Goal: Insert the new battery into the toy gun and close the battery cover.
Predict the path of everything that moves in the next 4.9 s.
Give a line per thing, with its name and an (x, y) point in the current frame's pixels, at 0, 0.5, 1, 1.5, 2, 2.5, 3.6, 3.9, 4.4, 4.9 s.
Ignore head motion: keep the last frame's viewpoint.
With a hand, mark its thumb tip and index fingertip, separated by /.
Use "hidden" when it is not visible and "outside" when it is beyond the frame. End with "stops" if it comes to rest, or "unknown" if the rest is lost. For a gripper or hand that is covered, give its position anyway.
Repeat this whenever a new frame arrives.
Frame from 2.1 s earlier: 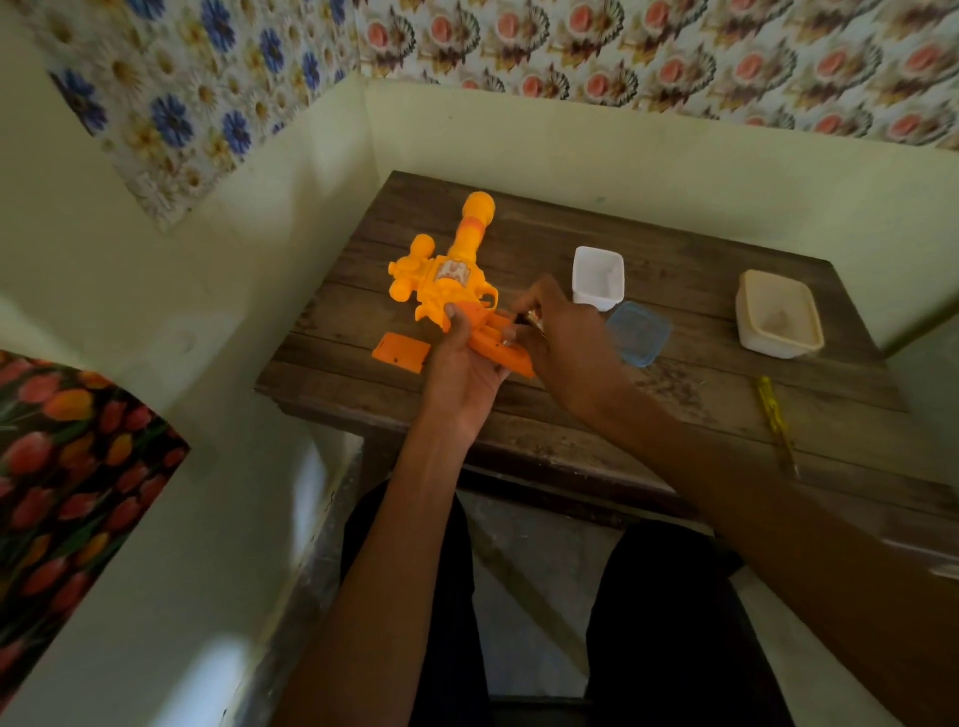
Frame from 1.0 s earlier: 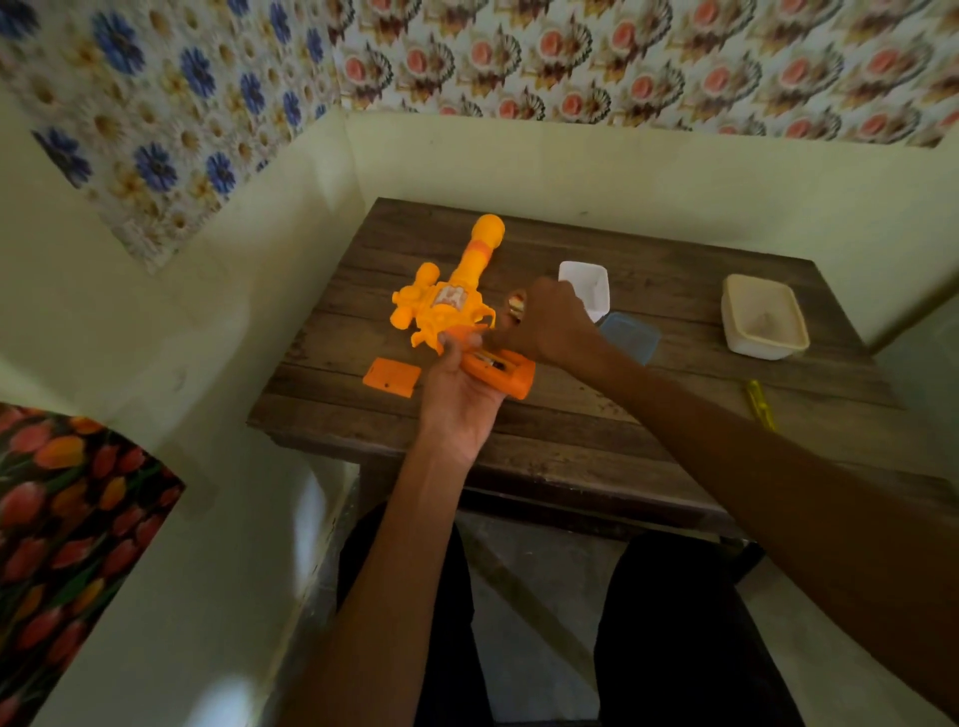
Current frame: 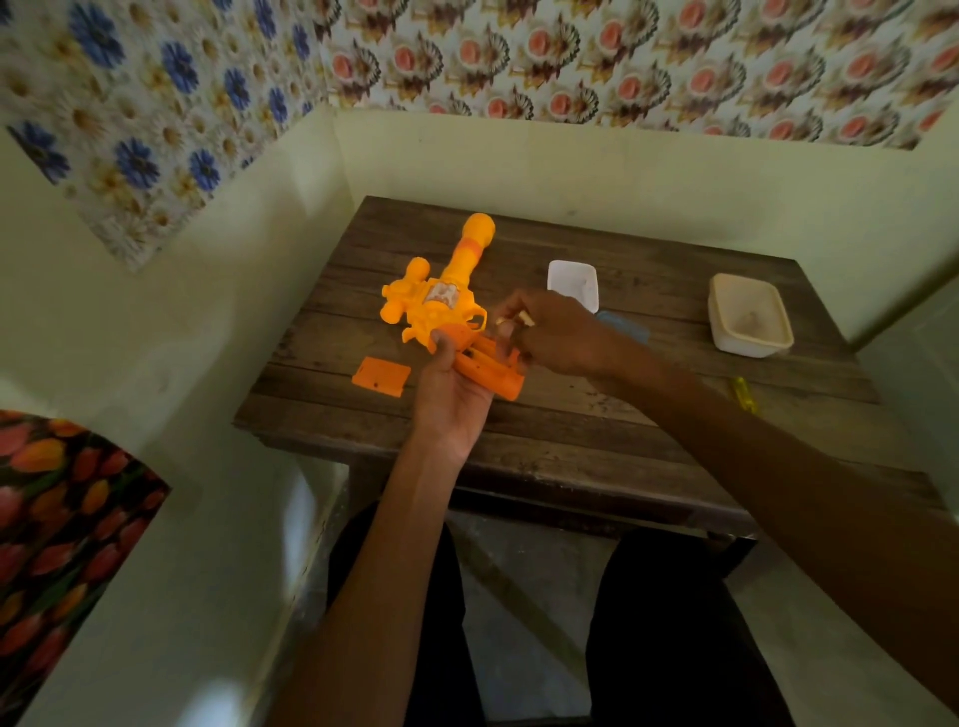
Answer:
AA battery: (503, 322) (506, 338) (518, 340) (483, 358) (482, 363) (474, 362) (479, 367) (479, 368) (480, 373) (487, 378)
AA battery: (526, 318) (528, 324) (529, 331) hidden hidden hidden (518, 315) (502, 328) (486, 365) (492, 374)
left hand: (448, 326)/(470, 314) (445, 330)/(468, 318) (449, 330)/(470, 311) (447, 330)/(473, 319) (438, 333)/(470, 326) (435, 334)/(467, 329) (439, 336)/(455, 331) (443, 332)/(456, 325) (446, 337)/(469, 329) (455, 340)/(465, 329)
right hand: (500, 329)/(492, 328) (508, 331)/(499, 338) (488, 350)/(498, 346) (496, 347)/(481, 346) (498, 373)/(498, 356) (489, 373)/(511, 356) (523, 335)/(502, 319) (501, 329)/(499, 304) (489, 354)/(474, 349) (506, 367)/(496, 375)

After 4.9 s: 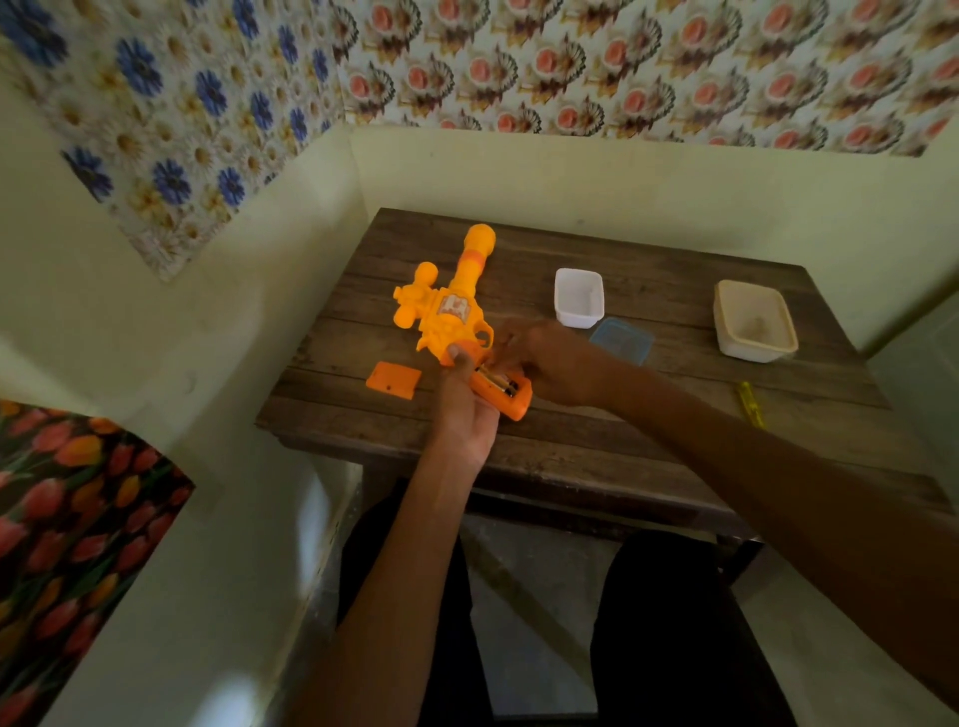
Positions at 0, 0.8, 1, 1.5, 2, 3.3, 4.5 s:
orange battery cover: (393, 379) (393, 379) (404, 378) (431, 380) (472, 376) (486, 369) (492, 379)
AA battery: (501, 378) (506, 368) (503, 372) (497, 361) (499, 362) (501, 356) hidden
left hand: (465, 345)/(475, 335) (465, 358)/(478, 352) (423, 380)/(383, 363) (455, 389)/(414, 362) (493, 386)/(471, 363) (479, 351)/(477, 336) (484, 351)/(468, 336)
right hand: (514, 371)/(504, 379) (510, 408)/(510, 365) (506, 413)/(511, 368) (502, 402)/(511, 359) (499, 395)/(511, 359) (502, 391)/(512, 352) (488, 396)/(491, 353)

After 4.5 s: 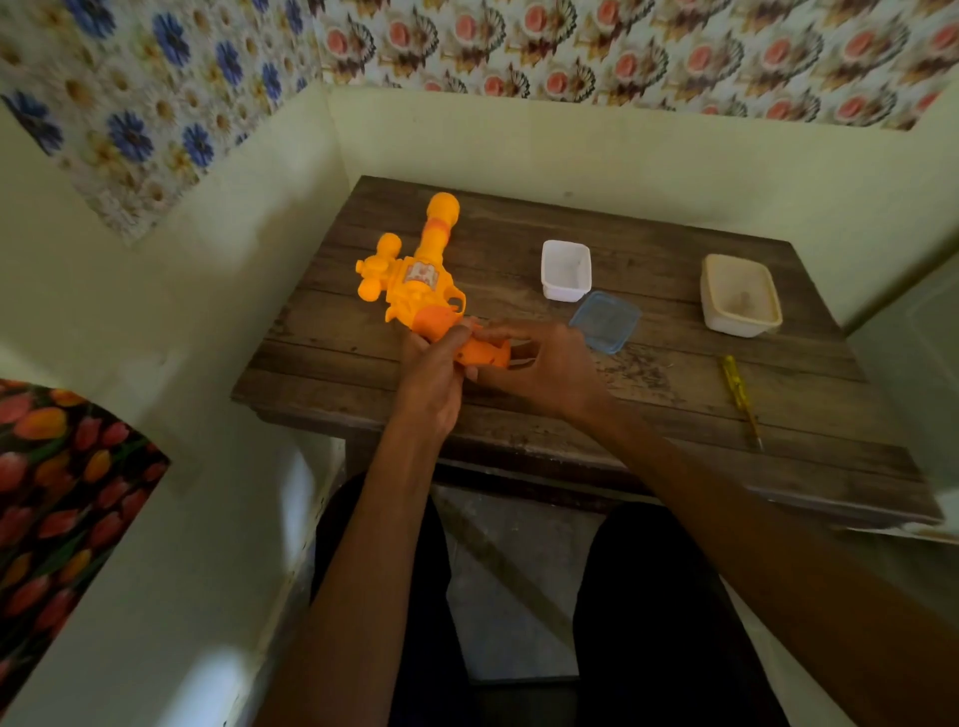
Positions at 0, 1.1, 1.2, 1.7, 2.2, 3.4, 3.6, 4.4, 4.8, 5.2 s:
orange and yellow toy gun: (424, 285) (422, 281) (420, 281) (428, 287) (445, 298) (446, 301) (446, 300) (450, 296) stops
orange battery cover: (477, 351) (482, 339) (481, 337) (488, 350) (505, 362) (506, 363) (509, 364) (491, 350) (496, 350) (501, 352)
left hand: (468, 323)/(452, 308) (464, 325)/(436, 302) (461, 325)/(436, 301) (476, 333)/(445, 310) (494, 348)/(463, 322) (496, 347)/(471, 320) (491, 347)/(468, 322) (478, 337)/(465, 318) stops
right hand: (471, 368)/(475, 324) (468, 351)/(486, 314) (472, 357)/(499, 308) (590, 356)/(587, 354) (747, 371)/(740, 370) (653, 358)/(656, 366) (581, 356)/(575, 361) (499, 353)/(510, 364) (508, 372)/(496, 361) (515, 382)/(500, 356)

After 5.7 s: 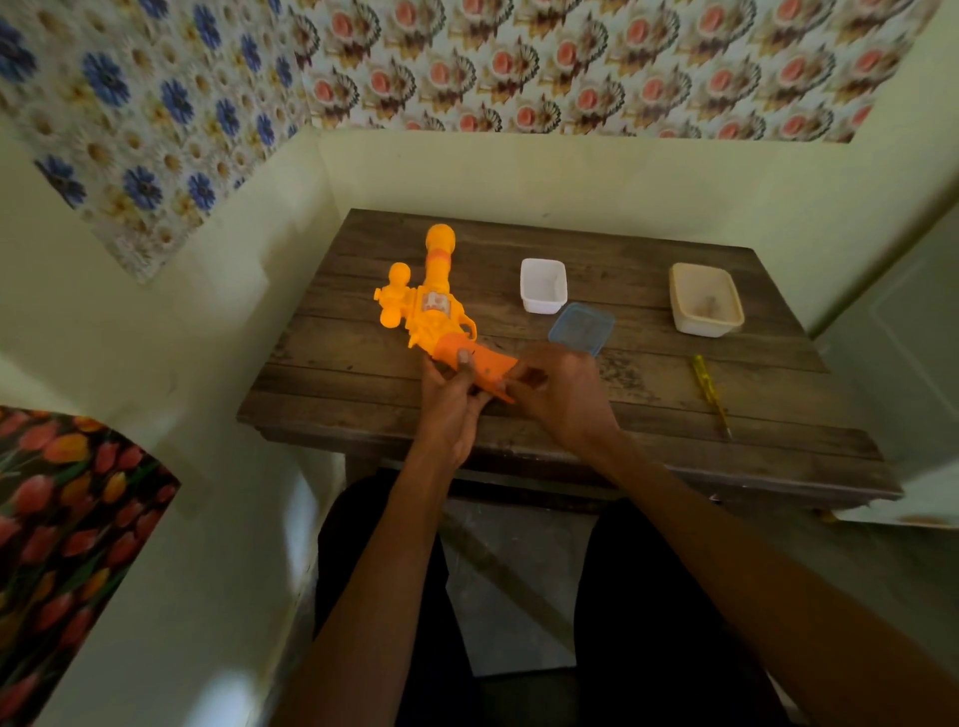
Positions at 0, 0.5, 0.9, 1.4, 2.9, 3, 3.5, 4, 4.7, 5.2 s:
yellow screwdriver: (709, 391) (707, 376) (620, 365) (505, 304) (495, 346) (495, 344) (497, 346) (498, 345) (490, 340) (489, 345)
right hand: (506, 386)/(511, 385) (693, 382)/(722, 375) (618, 361)/(613, 324) (510, 302)/(516, 251) (545, 342)/(516, 325) (528, 328)/(515, 324) (514, 313)/(513, 319) (510, 305)/(513, 314) (491, 301)/(504, 317) (492, 304)/(499, 314)

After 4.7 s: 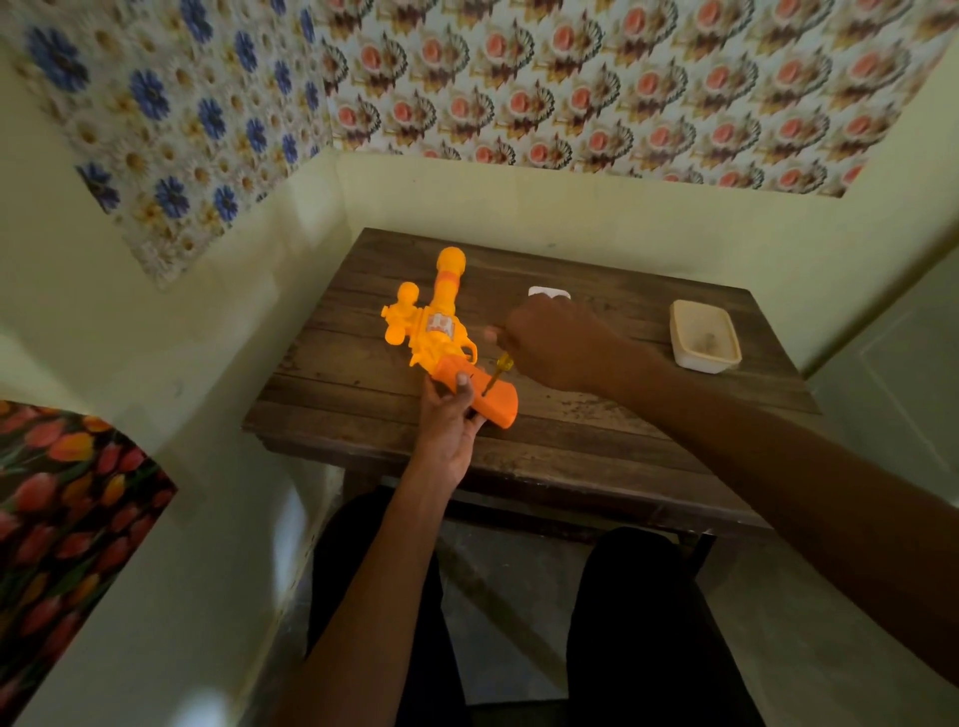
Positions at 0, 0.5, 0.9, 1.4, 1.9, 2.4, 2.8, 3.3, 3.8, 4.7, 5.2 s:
yellow screwdriver: (502, 364) (500, 369) (501, 367) (504, 369) (498, 370) (496, 368) (498, 375) (484, 384) (490, 382) (488, 368) (481, 373)
right hand: (503, 327)/(515, 343) (503, 329)/(509, 340) (506, 340)/(517, 353) (513, 341)/(526, 354) (517, 359)/(510, 358) (519, 360)/(503, 350) (490, 333)/(514, 337) (503, 382)/(520, 370) (494, 369)/(500, 344) (500, 348)/(489, 344) (485, 364)/(500, 330)

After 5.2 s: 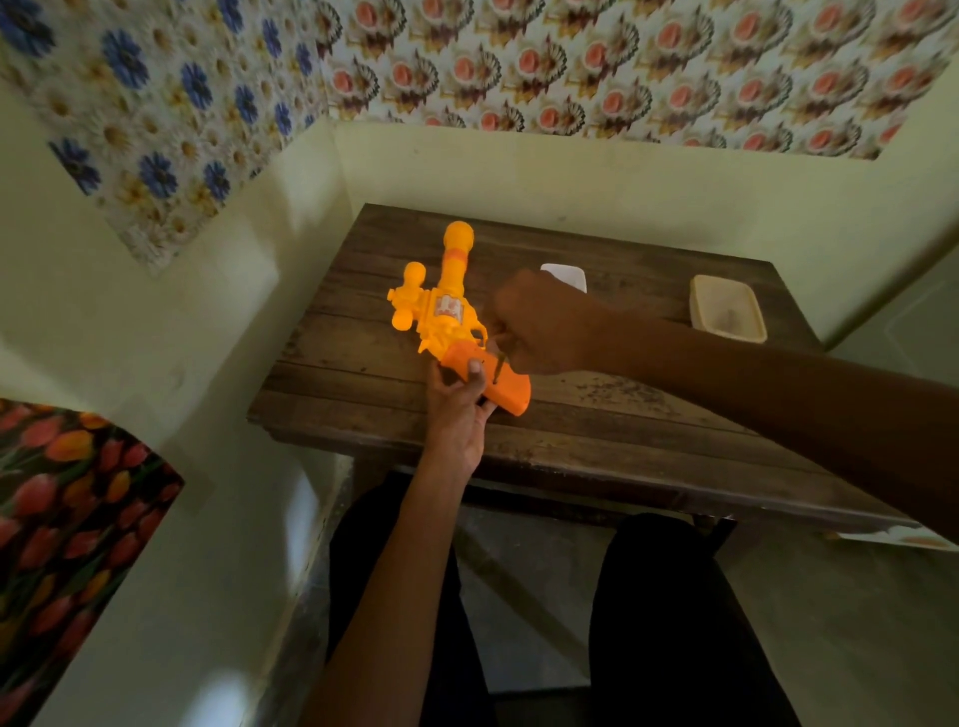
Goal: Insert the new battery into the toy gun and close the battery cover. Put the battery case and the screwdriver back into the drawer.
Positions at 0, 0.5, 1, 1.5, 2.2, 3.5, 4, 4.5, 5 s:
orange and yellow toy gun: (451, 316) (449, 318) (448, 317) (447, 318) (443, 314) (402, 328) stops
orange battery cover: (503, 382) (503, 385) (502, 383) (499, 382) (495, 377) (441, 374) stops
yellow screwdriver: (499, 363) (509, 367) (624, 352) (650, 399) (674, 382) stops
translucent blue lid: (615, 353) (615, 353) (615, 353) (615, 353) (615, 353) (616, 335) (644, 272) (602, 289) (597, 294)
small white plastic case: (565, 276) (565, 276) (565, 276) (565, 276) (565, 276) (597, 282) (589, 288) (593, 301) (594, 302)
left hand: (488, 361)/(459, 338) (484, 363)/(455, 343) (482, 363)/(453, 340) (480, 364)/(453, 342) (469, 357)/(455, 336) (557, 293)/(550, 282) (549, 300)/(546, 290) (544, 303)/(548, 301) (562, 288)/(555, 285)
right hand: (502, 352)/(520, 317) (517, 316)/(533, 322) (623, 352)/(613, 360) (666, 404)/(656, 387) (487, 406)/(502, 373) (588, 353)/(626, 309) (644, 262)/(641, 256) (580, 341)/(569, 302) (590, 304)/(606, 286)

